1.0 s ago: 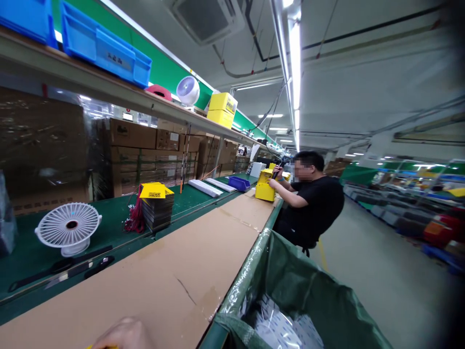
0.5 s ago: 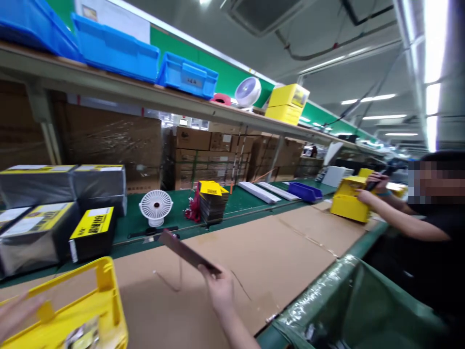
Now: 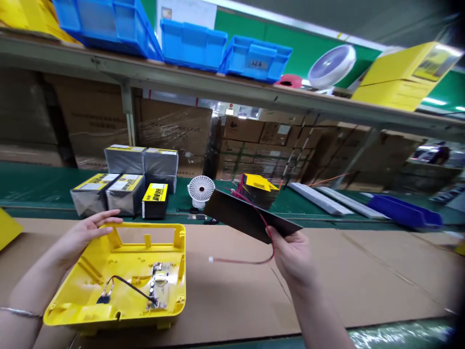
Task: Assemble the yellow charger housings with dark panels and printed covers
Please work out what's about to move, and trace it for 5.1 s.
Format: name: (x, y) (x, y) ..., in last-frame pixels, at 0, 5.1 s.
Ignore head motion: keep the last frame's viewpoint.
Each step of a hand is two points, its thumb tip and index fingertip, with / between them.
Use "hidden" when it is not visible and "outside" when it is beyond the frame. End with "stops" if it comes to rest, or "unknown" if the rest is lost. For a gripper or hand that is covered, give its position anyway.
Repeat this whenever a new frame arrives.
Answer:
yellow charger housing: (124, 276) (205, 276)
dark panel with red wire: (251, 217) (197, 247)
right hand: (269, 228)/(269, 215) (211, 257)/(208, 243)

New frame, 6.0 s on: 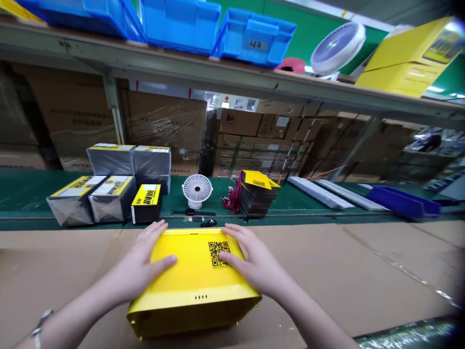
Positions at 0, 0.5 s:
left hand: (171, 256)/(168, 228) (173, 234)/(171, 231)
right hand: (224, 251)/(222, 233) (221, 240)/(217, 228)

